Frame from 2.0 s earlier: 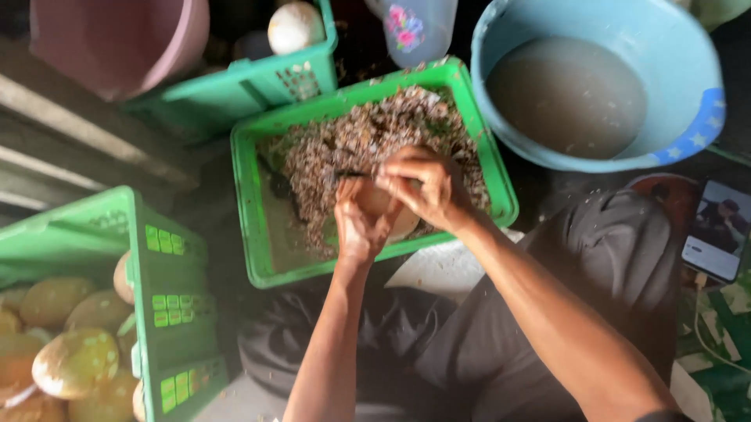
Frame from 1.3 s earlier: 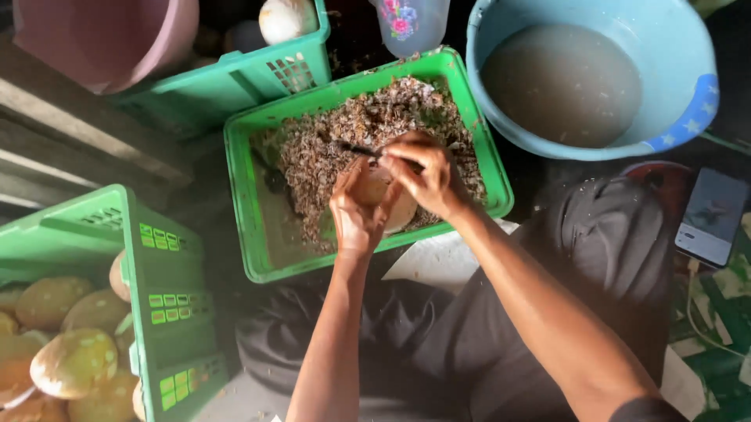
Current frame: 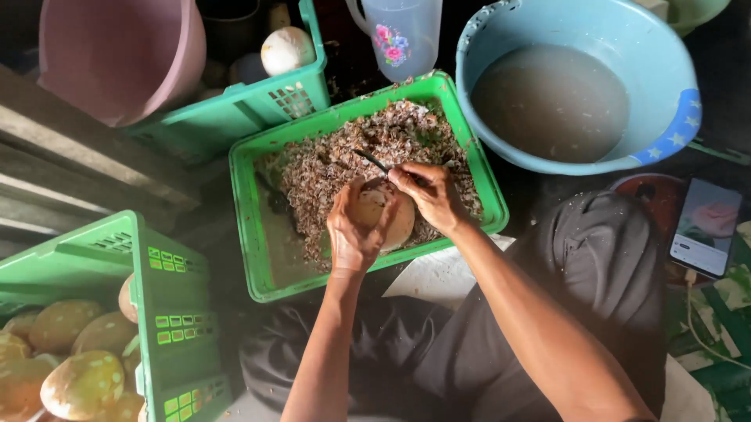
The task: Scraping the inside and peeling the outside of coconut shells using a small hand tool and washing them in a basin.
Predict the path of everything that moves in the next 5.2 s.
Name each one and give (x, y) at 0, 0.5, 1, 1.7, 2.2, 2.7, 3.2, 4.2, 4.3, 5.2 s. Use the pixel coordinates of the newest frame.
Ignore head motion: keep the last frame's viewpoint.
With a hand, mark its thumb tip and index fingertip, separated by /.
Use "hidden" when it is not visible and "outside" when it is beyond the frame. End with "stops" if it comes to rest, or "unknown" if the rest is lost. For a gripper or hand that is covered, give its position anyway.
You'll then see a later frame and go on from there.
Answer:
small black peeler: (378, 164) (356, 193) (358, 180) (373, 169) (386, 160) (378, 171) (351, 188) (368, 164) stops
left hand: (398, 199)/(368, 177) (407, 206)/(380, 198) (404, 200)/(374, 189) (401, 198)/(384, 175) (396, 203)/(369, 181) (400, 198)/(370, 175) (397, 204)/(373, 180) (393, 191)/(364, 174) (399, 194)/(368, 172) (401, 196)/(370, 178)
right hand: (388, 175)/(386, 177) (374, 192)/(373, 192) (373, 179)/(374, 182) (381, 176)/(381, 179) (400, 170)/(395, 175) (408, 178)/(406, 183) (373, 186)/(370, 182) (382, 170)/(381, 171) (380, 172)/(379, 166) (374, 173)/(376, 170)

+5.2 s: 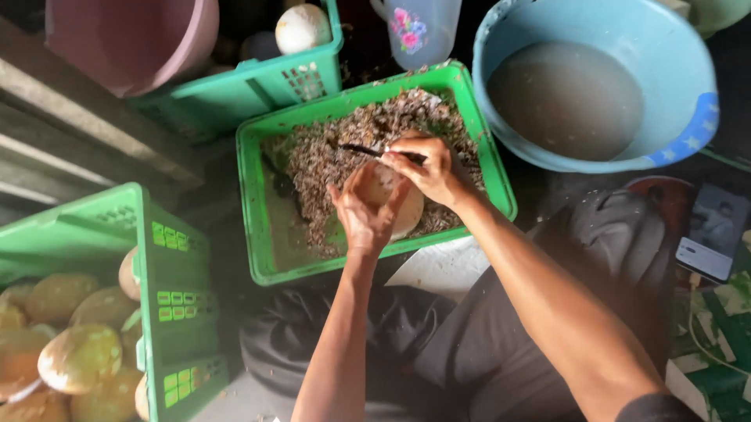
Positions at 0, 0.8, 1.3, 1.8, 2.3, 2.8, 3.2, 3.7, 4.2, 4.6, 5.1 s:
small black peeler: (373, 151) (387, 147) (376, 158) (367, 163) (368, 153) (390, 149) (382, 158) (385, 156) (368, 163) (369, 160) (362, 169)
right hand: (383, 159)/(385, 156) (397, 156)/(395, 162) (388, 167)/(387, 169) (385, 169)/(385, 167) (382, 159)/(382, 155) (398, 152)/(395, 156) (404, 165)/(399, 167) (401, 166)/(397, 166) (385, 165)/(385, 164) (383, 161)/(383, 162) (379, 169)/(377, 168)

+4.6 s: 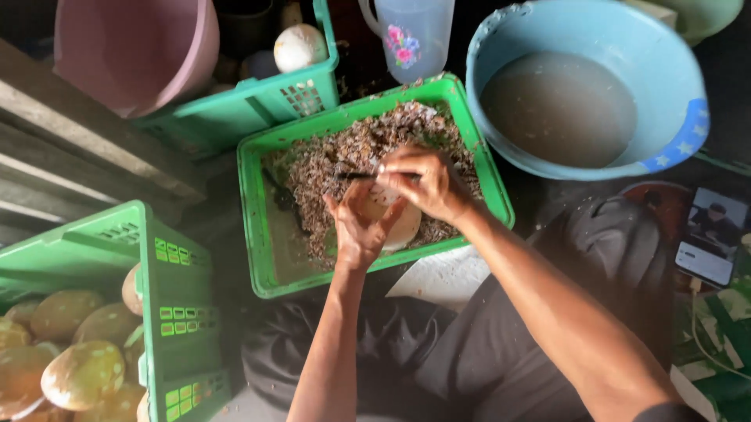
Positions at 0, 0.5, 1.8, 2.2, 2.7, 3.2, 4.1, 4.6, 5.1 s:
small black peeler: (366, 176) (359, 185) (374, 170) (374, 171) (373, 165) (388, 176) (447, 190) stops
left hand: (406, 203)/(383, 187) (398, 203)/(375, 183) (409, 208)/(384, 175) (408, 209)/(379, 176) (413, 208)/(383, 182) (409, 202)/(377, 176) (319, 204)/(298, 191) (322, 219)/(299, 205) (325, 215)/(304, 205)
right hand: (380, 176)/(380, 177) (375, 184)/(374, 183) (391, 178)/(391, 177) (388, 178)/(390, 173) (386, 171)/(387, 165) (404, 177)/(402, 181) (538, 73)/(532, 63) (555, 127)/(552, 99) (543, 89)/(544, 88)

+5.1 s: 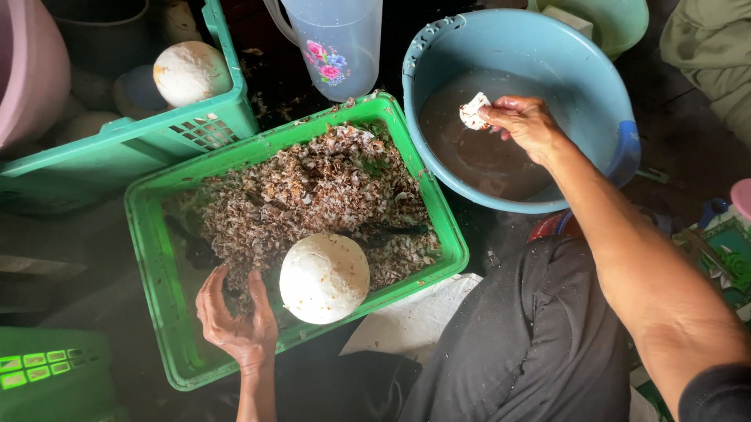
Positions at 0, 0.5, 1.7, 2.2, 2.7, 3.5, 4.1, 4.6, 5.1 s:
speckled white coconut chunk: (474, 113) (485, 142) hidden hidden hidden hidden hidden hidden hidden
small white coconut piece: hidden hidden hidden hidden hidden hidden hidden (372, 134) (313, 223)
left hand: (254, 274)/(225, 267) (251, 267)/(231, 264) (245, 267)/(224, 266) (241, 277)/(226, 274) (246, 278)/(232, 277) (248, 277)/(236, 278) (209, 310)/(209, 310) (204, 305)/(200, 312) (213, 295)/(238, 293)
right hand: (484, 115)/(485, 114) (489, 141)/(494, 142) (454, 107)/(452, 108) (476, 128)/(495, 128) (454, 132)/(440, 112) (436, 137)/(423, 124) (453, 147)/(440, 144) (371, 161)/(363, 125) (266, 296)/(263, 296)

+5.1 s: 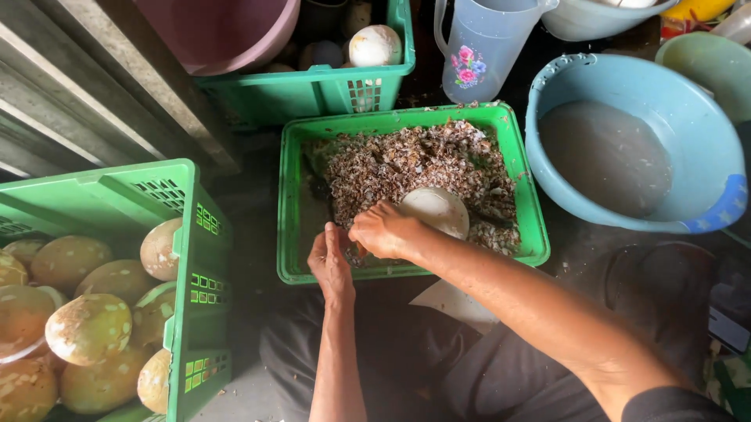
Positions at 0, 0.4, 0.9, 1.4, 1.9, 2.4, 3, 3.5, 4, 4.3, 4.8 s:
peeled white coconut: (434, 217) (434, 217) (434, 217) (434, 217) (434, 217) (434, 217) (434, 217) (433, 217) (450, 207) (594, 104) (590, 175)
small white coconut piece: (431, 185) (385, 224) stops
brown-skinned coconut pieces: hidden hidden hidden (542, 155) (562, 125) (380, 224) (396, 248) stops
left hand: (330, 224)/(344, 231) (332, 225)/(346, 233) (348, 229)/(346, 232) (350, 224)/(345, 227) (346, 229)/(345, 231) (368, 232)/(374, 219) (377, 236)/(376, 233) (373, 237)/(362, 230) (368, 238)/(358, 235) stops
right hand: (365, 240)/(359, 242) (506, 129)/(498, 124) (601, 182)/(594, 171) (543, 153)/(532, 149) (563, 140)/(544, 116) (383, 249)/(376, 232) (382, 218)/(369, 211) (430, 264)/(430, 185) (441, 228)/(452, 166) (573, 114)/(629, 59) (587, 161)/(607, 150)

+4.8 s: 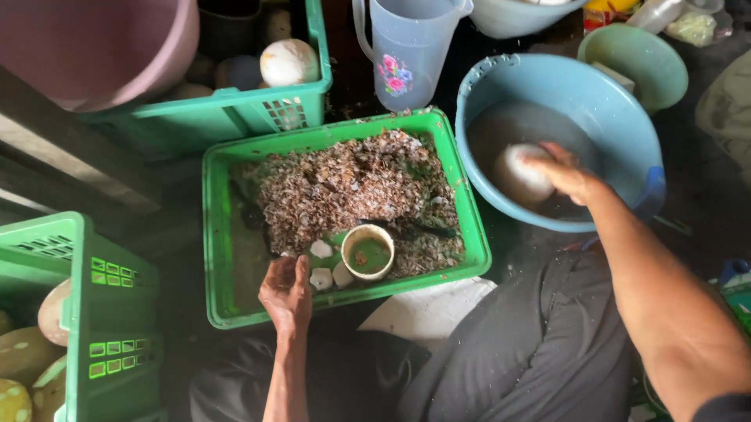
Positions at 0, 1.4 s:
peeled white coconut: (526, 173) (549, 112)
right hand: (521, 160)/(540, 146) (604, 93)/(543, 98)

